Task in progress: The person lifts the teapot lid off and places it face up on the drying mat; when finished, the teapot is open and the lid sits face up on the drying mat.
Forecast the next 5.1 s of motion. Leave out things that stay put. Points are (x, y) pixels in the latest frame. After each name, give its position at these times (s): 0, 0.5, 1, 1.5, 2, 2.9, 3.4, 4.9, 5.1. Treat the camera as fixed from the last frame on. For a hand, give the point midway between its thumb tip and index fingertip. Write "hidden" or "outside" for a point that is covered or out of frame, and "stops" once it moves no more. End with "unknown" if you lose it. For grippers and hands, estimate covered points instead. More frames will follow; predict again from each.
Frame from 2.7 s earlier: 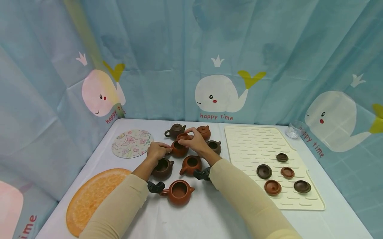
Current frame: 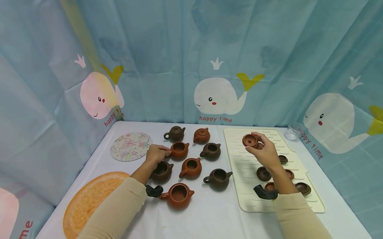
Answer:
red clay teapot lid: (250, 140) (260, 144) (260, 152) (259, 155) stops
left hand: (165, 152) (165, 152) (165, 152) (165, 152) (165, 153) (170, 135) (180, 131) (192, 133) (192, 133)
right hand: (246, 140) (257, 144) (257, 152) (256, 155) (257, 154) (262, 137) (247, 130) (203, 129) (201, 128)

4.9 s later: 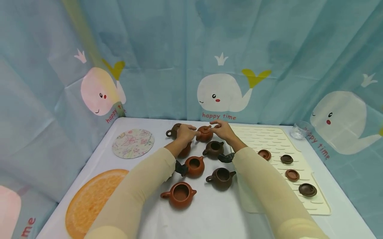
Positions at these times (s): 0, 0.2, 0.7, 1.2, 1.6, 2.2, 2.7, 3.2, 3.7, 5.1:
small red clay teapot lid: (205, 130) (205, 130) (205, 130) (204, 130) (204, 130) (205, 127) (206, 125) (206, 126) (211, 127) (235, 123)
right hand: (206, 127) (204, 127) (202, 127) (201, 129) (201, 129) (205, 126) (206, 127) (206, 123) (208, 121) (230, 123)

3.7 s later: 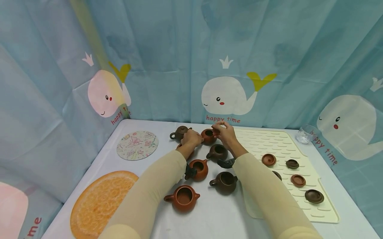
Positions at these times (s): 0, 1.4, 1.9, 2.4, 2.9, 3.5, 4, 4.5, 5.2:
small red clay teapot lid: (215, 130) (240, 126) (255, 130) (274, 132) (284, 140) (285, 150) stops
left hand: (198, 140) (198, 140) (198, 140) (198, 140) (198, 140) (198, 140) (199, 140) (198, 140) (195, 132)
right hand: (212, 124) (234, 126) (249, 129) (270, 131) (282, 139) (281, 151) (281, 153) (284, 150) (290, 142)

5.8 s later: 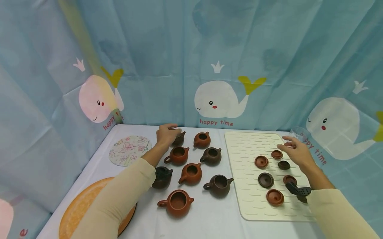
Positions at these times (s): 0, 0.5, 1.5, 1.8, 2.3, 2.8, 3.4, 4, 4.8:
left hand: (175, 128) (164, 132) (162, 137) stops
right hand: (279, 141) (270, 139) (231, 127) (218, 127) (199, 125) (187, 127) (178, 130) (174, 130) (172, 131)

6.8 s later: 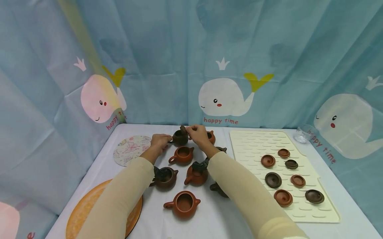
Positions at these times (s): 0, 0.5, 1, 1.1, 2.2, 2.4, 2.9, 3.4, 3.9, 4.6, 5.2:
dark brown clay teapot lid: (184, 130) (186, 130) (189, 130) (191, 130) (202, 131) (205, 131) (219, 131) (234, 133) (248, 134) (257, 139) (257, 146)
right hand: (182, 130) (186, 128) (188, 127) (189, 127) (194, 131) (197, 131) (211, 131) (227, 132) (242, 133) (252, 139) (252, 146)

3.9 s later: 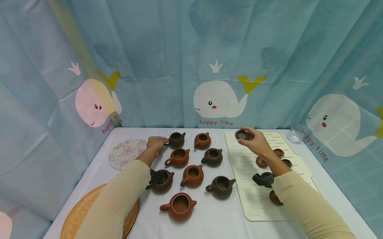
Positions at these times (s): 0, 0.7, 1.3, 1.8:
dark brown clay teapot lid: (242, 135) (251, 140) (252, 146) (252, 148)
right hand: (236, 134) (246, 139) (247, 147) (246, 148)

